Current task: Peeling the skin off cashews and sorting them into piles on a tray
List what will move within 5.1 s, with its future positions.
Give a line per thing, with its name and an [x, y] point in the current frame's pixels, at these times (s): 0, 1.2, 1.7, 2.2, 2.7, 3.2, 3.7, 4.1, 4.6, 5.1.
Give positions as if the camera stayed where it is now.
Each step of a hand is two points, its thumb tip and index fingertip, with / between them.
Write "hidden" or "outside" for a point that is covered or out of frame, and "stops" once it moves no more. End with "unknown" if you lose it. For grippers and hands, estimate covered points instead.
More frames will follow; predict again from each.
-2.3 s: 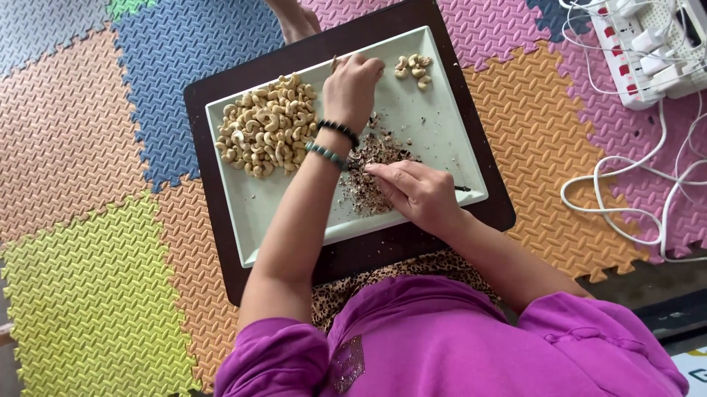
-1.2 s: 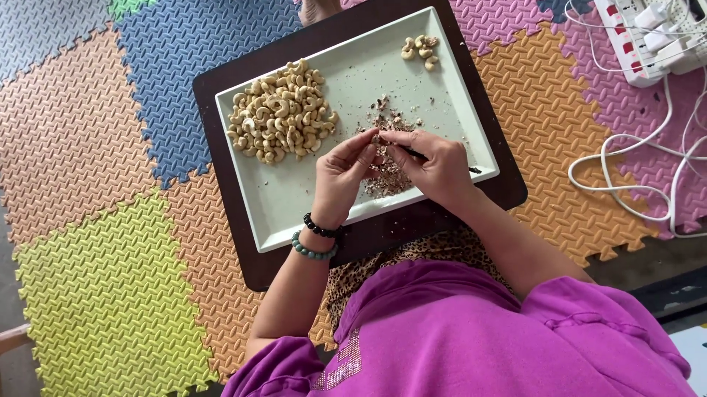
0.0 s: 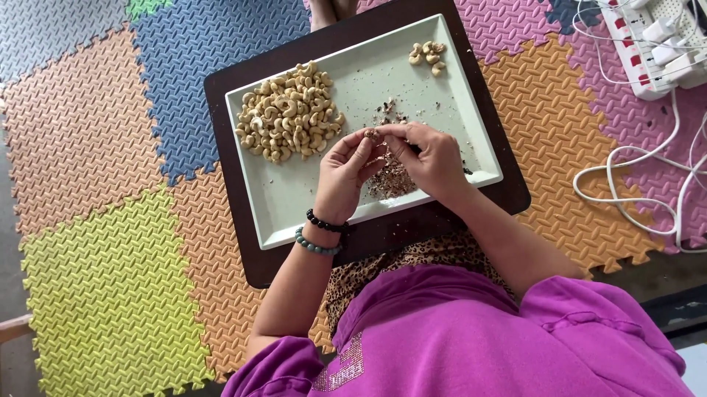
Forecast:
left hand: [366, 141]/[370, 131] [375, 144]/[373, 132] [376, 145]/[373, 130] [377, 150]/[372, 134] [377, 148]/[372, 135] [376, 146]/[369, 132] [379, 148]/[372, 133] [380, 148]/[375, 132] [379, 148]/[376, 135] [373, 143]/[374, 136]

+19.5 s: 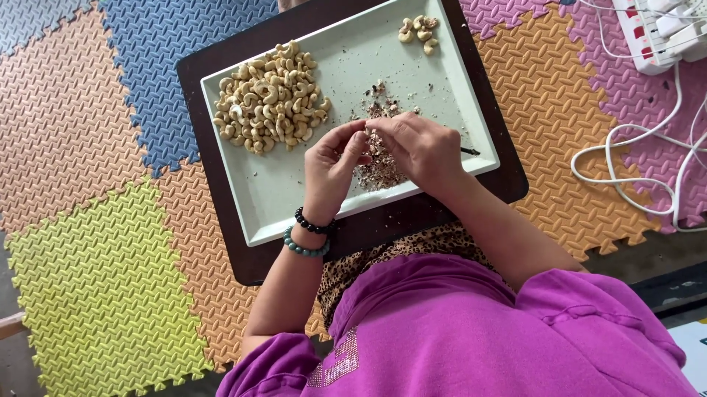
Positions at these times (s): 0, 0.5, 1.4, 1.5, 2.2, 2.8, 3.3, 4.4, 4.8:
small black-handled knife: [424, 139] [411, 140] [426, 143] [426, 141] [422, 142] [434, 132] [463, 120] [435, 141] [439, 140]
left hand: [361, 136]/[363, 123] [362, 136]/[351, 112] [370, 142]/[363, 128] [370, 143]/[363, 130] [373, 139]/[360, 124] [334, 119]/[330, 111] [368, 125]/[375, 113] [383, 127]/[389, 126] [383, 128]/[390, 122]
right hand: [381, 131]/[373, 123] [379, 131]/[371, 117] [380, 139]/[369, 123] [381, 138]/[368, 126] [383, 137]/[373, 124] [396, 120]/[389, 113] [434, 102]/[430, 91] [402, 133]/[396, 124] [401, 129]/[395, 121]

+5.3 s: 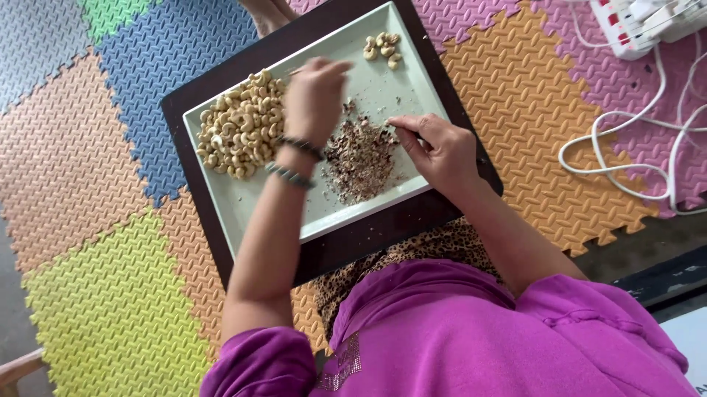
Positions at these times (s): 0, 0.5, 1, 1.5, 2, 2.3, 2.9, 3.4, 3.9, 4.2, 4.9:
small black-handled knife: [426, 142] [428, 133] [400, 143] [394, 145] [398, 143] [393, 144] [406, 144] [409, 143] [403, 141] stops
pale curved cashew: [370, 53] [361, 91] [344, 129] [342, 136] [338, 132] [338, 133] [341, 138] [345, 141] [339, 131] [340, 135] [346, 133]
left hand: [344, 75]/[352, 66] [350, 91]/[353, 79] [346, 133]/[348, 117] [344, 138]/[348, 125] [341, 134]/[345, 123] [344, 136]/[347, 122] [343, 137]/[348, 127] [346, 137]/[352, 130] [343, 134]/[346, 124] [351, 139]/[348, 124] [357, 145]/[351, 127]
right hand: [399, 132]/[391, 120] [398, 120]/[394, 110] [365, 135]/[359, 123] [357, 140]/[352, 127] [366, 138]/[357, 128] [360, 141]/[354, 129] [369, 140]/[357, 132] [367, 143]/[355, 132] [372, 136]/[362, 124] [366, 139]/[356, 127] [365, 136]/[358, 126]

